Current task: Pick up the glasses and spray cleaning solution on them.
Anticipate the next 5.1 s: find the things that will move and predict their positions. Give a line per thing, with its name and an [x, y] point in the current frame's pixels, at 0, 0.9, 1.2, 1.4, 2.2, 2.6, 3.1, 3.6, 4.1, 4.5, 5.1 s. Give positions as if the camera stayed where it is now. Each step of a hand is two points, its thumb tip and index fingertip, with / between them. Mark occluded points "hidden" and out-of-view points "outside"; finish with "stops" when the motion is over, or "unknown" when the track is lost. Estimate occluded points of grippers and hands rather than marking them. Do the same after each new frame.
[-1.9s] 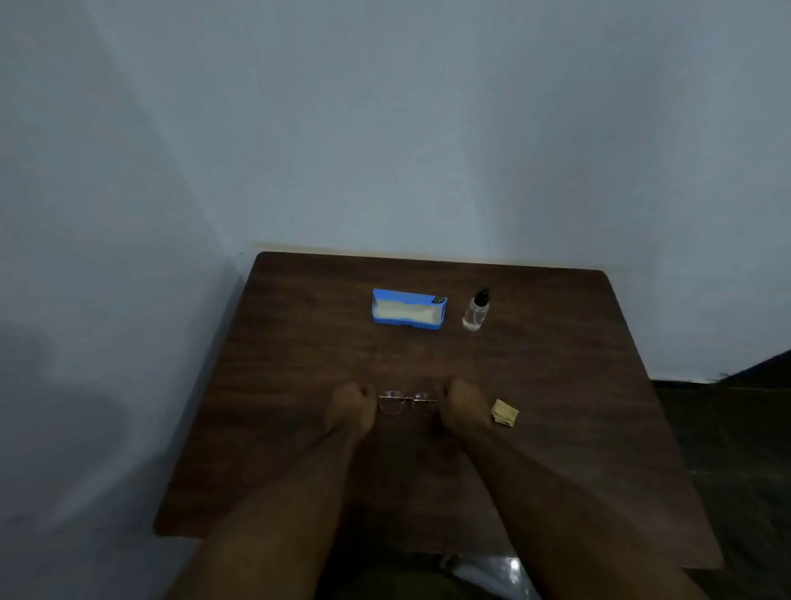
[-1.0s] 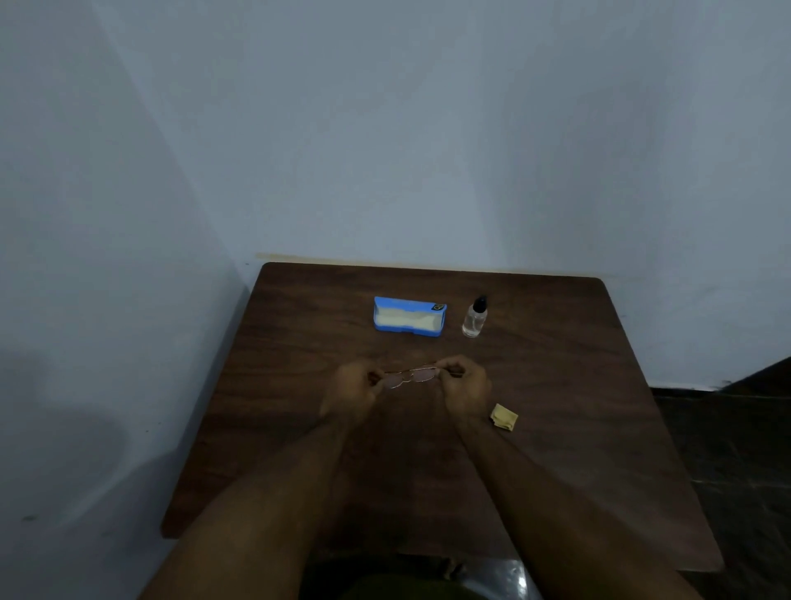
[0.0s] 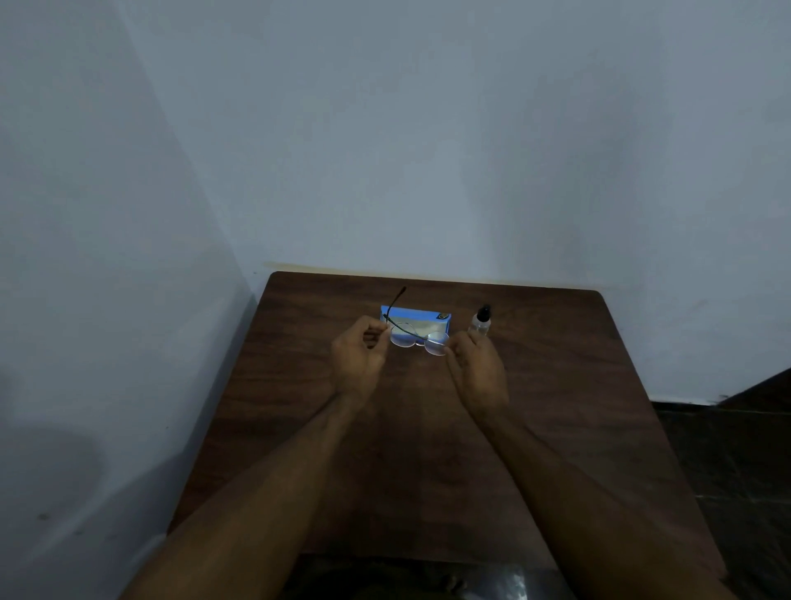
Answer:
thin-framed round eyeglasses: [419, 343] [424, 312] [448, 302] [450, 301] [425, 283] [435, 274] [426, 258] [428, 264] [417, 266] [416, 264] [402, 256]
small clear spray bottle with black nozzle: [480, 324] [480, 324] [480, 324] [480, 324] [480, 324] [479, 323] [500, 290] [456, 281] [444, 290] [439, 289] [468, 283]
left hand: [386, 334]/[387, 332] [381, 303]/[390, 300] [400, 308]/[406, 300] [405, 307]/[411, 300] [388, 291]/[391, 287] [397, 281]/[401, 276] [383, 267]/[388, 263] [379, 268]/[384, 265] [368, 270]/[371, 267] [368, 269]/[371, 263] [354, 261]/[358, 257]
right hand: [450, 350]/[450, 354] [470, 293]/[468, 315] [491, 286]/[491, 312] [491, 287]/[485, 312] [490, 333]/[504, 313] [471, 328]/[478, 316] [482, 285]/[497, 280] [449, 306]/[461, 223] [443, 319]/[435, 243] [442, 314]/[433, 244] [458, 293]/[467, 237]

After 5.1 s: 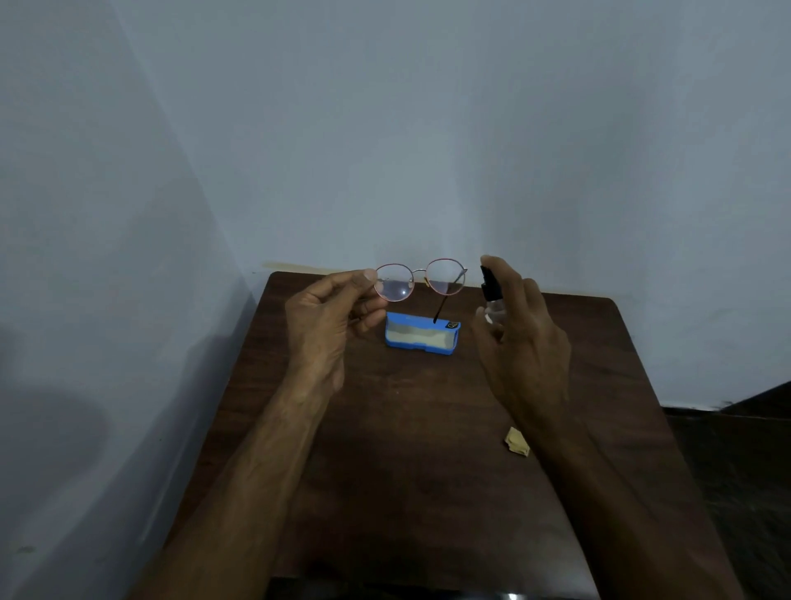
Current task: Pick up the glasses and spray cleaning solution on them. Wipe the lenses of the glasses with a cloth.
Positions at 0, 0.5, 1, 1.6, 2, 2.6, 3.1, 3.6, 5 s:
thin-framed round eyeglasses: [420, 275] [415, 271] [420, 278] [443, 312] [459, 322] [475, 333] [479, 335] [474, 335] [511, 281]
small clear spray bottle with black nozzle: [494, 308] [498, 304] [512, 315] [493, 408] [493, 418] [488, 429] stops
small yellow cleaning cloth: [517, 442] [517, 442] [517, 442] [517, 442] [517, 442] [516, 440] [523, 421] [480, 322] [467, 297]
left hand: [367, 279]/[371, 274] [362, 275]/[367, 272] [369, 282]/[373, 277] [399, 316]/[402, 312] [413, 323]/[417, 319] [430, 335]/[434, 331] [435, 338]/[438, 334] [458, 331]/[460, 328] [443, 300]/[444, 294]
right hand: [480, 315]/[494, 257] [488, 312]/[500, 255] [490, 313]/[533, 265] [471, 409]/[487, 392] [467, 422]/[486, 405] [524, 444]/[527, 438] [520, 424]/[526, 422] [479, 334]/[478, 326] [467, 311]/[475, 295]

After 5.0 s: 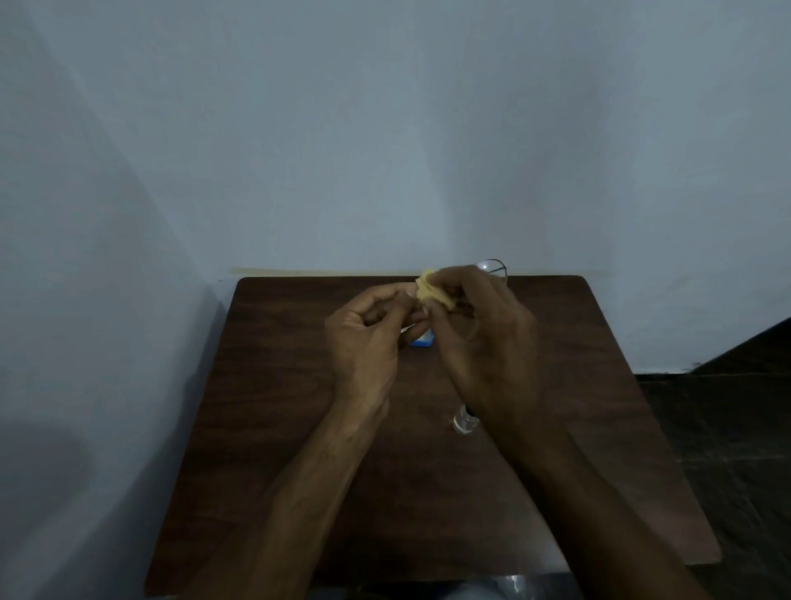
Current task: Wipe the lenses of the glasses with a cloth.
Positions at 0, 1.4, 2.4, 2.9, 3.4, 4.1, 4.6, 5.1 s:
thin-framed round eyeglasses: [476, 270] [445, 262] [452, 264] [474, 255] [459, 265] [432, 276] [421, 271] [413, 265]
small yellow cleaning cloth: [433, 291] [423, 284] [448, 282] [437, 277] [421, 285] [478, 266] [436, 259] [444, 258]
left hand: [409, 295]/[411, 289] [398, 294]/[401, 286] [402, 297]/[406, 289] [407, 291]/[410, 286] [393, 295]/[398, 291] [376, 286]/[377, 279] [367, 279]/[368, 276] [357, 278]/[358, 272]
right hand: [433, 304]/[440, 288] [438, 298]/[436, 286] [460, 296]/[456, 289] [443, 292]/[438, 283] [431, 298]/[431, 294] [485, 282]/[485, 261] [445, 285]/[444, 274] [457, 279]/[453, 270]

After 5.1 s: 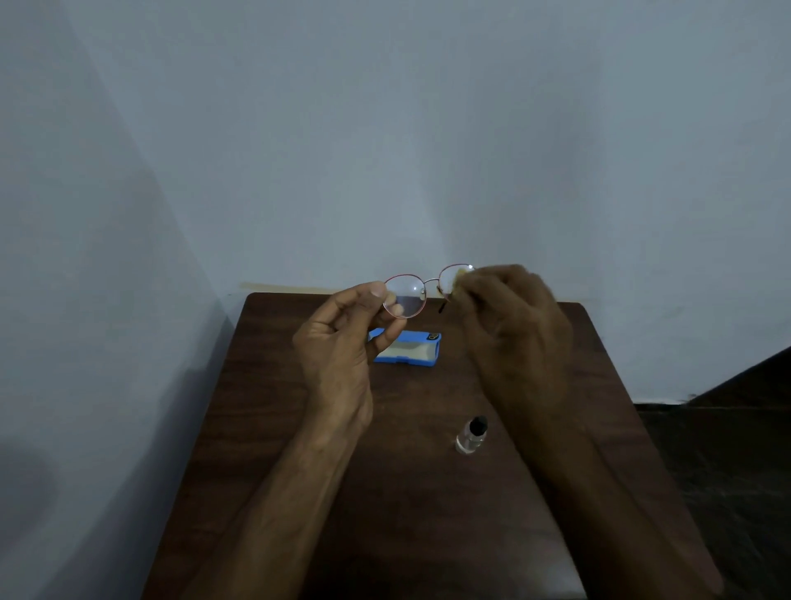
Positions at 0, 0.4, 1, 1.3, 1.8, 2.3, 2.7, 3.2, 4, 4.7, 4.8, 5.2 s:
thin-framed round eyeglasses: [431, 285] [433, 281] [434, 269] [439, 267] [433, 252] [431, 255] [438, 263] [443, 265] [421, 258] [431, 266] [434, 255] [438, 261]
small yellow cleaning cloth: [461, 278] [475, 273] [463, 268] [462, 268] [483, 247] [480, 239] [449, 245] [467, 239] [464, 261] [457, 243] [418, 271] [424, 304]
left hand: [379, 294]/[380, 289] [377, 291]/[377, 284] [379, 279]/[380, 276] [384, 277]/[385, 274] [378, 273]/[379, 268] [375, 276]/[376, 271] [382, 279]/[382, 271] [393, 278]/[390, 267] [368, 285]/[369, 280] [374, 289]/[378, 283] [378, 285]/[379, 281] [383, 288]/[385, 283]
right hand: [470, 298]/[468, 291] [490, 276]/[483, 270] [476, 285]/[472, 281] [477, 286]/[474, 281] [498, 264]/[494, 258] [494, 260]/[487, 252] [464, 259]/[460, 253] [483, 250]/[474, 244] [473, 276]/[471, 270] [473, 257]/[467, 248] [429, 284]/[425, 276] [421, 298]/[412, 290]

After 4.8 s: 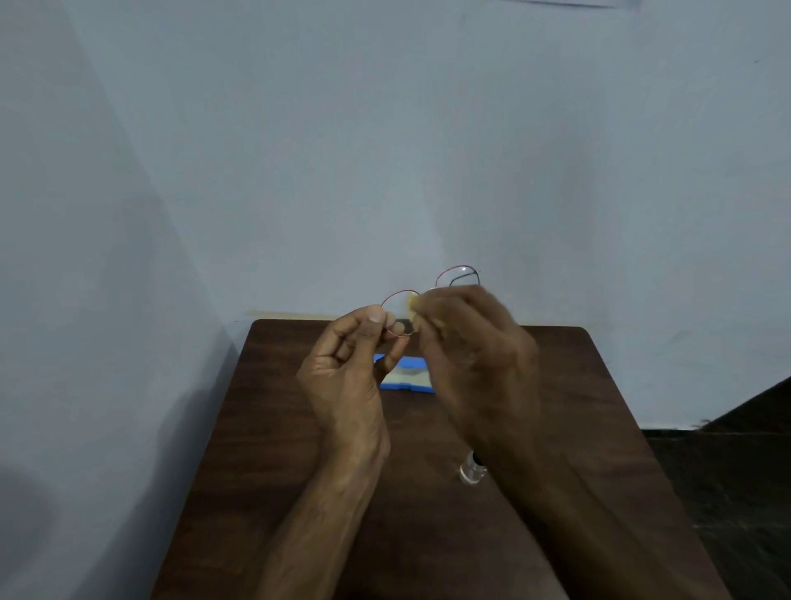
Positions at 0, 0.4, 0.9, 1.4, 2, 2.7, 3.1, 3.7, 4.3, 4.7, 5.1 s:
thin-framed round eyeglasses: [431, 288] [435, 294] [426, 311] [450, 298] [458, 296] [450, 298] [440, 297] [431, 298] [433, 294] [413, 303] [434, 287]
small yellow cleaning cloth: [415, 304] [421, 336] [438, 301] [426, 350] [473, 309] [423, 338] [434, 321] [414, 345] [409, 326] [431, 299] [444, 305]
left hand: [377, 317]/[379, 313] [382, 320]/[384, 315] [398, 324]/[393, 314] [392, 332]/[393, 323] [406, 334]/[408, 325] [389, 336]/[390, 327] [389, 333]/[389, 325] [374, 332]/[376, 325] [380, 329]/[381, 321] [384, 329]/[381, 314] [388, 324]/[383, 310]
right hand: [427, 317]/[422, 310] [418, 331]/[410, 323] [435, 306]/[440, 291] [417, 354]/[433, 312] [466, 309]/[493, 267] [413, 337]/[436, 281] [431, 321]/[464, 258] [401, 345]/[432, 266] [399, 330]/[433, 242] [420, 305]/[467, 213] [432, 308]/[485, 219]

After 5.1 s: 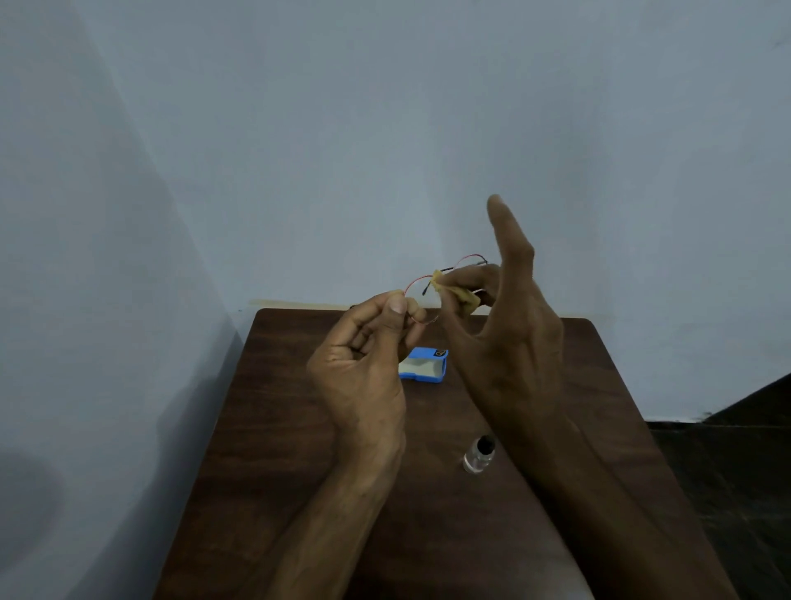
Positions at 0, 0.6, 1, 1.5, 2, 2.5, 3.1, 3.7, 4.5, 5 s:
thin-framed round eyeglasses: [445, 275] [444, 272] [440, 274] [442, 270] [438, 282] [443, 284] [443, 285] [451, 289] stops
small yellow cleaning cloth: [456, 292] [452, 324] [428, 319] [425, 297] [483, 269] [485, 277] [475, 307] [496, 284] [496, 296] [493, 275]
left hand: [398, 311]/[393, 297] [390, 307]/[387, 297] [392, 308]/[389, 300] [393, 312]/[389, 302] [374, 289]/[375, 285] [381, 294]/[380, 288] [383, 296]/[382, 294] [392, 301]/[392, 297] [389, 300]/[390, 301] [394, 303]/[397, 300]
right hand: [443, 295]/[500, 204] [435, 328]/[490, 231] [414, 322]/[468, 221] [411, 300]/[473, 196] [475, 269]/[551, 170] [474, 284]/[536, 185] [464, 312]/[520, 210] [492, 288]/[523, 212] [499, 298]/[496, 287] [503, 289]/[500, 287]

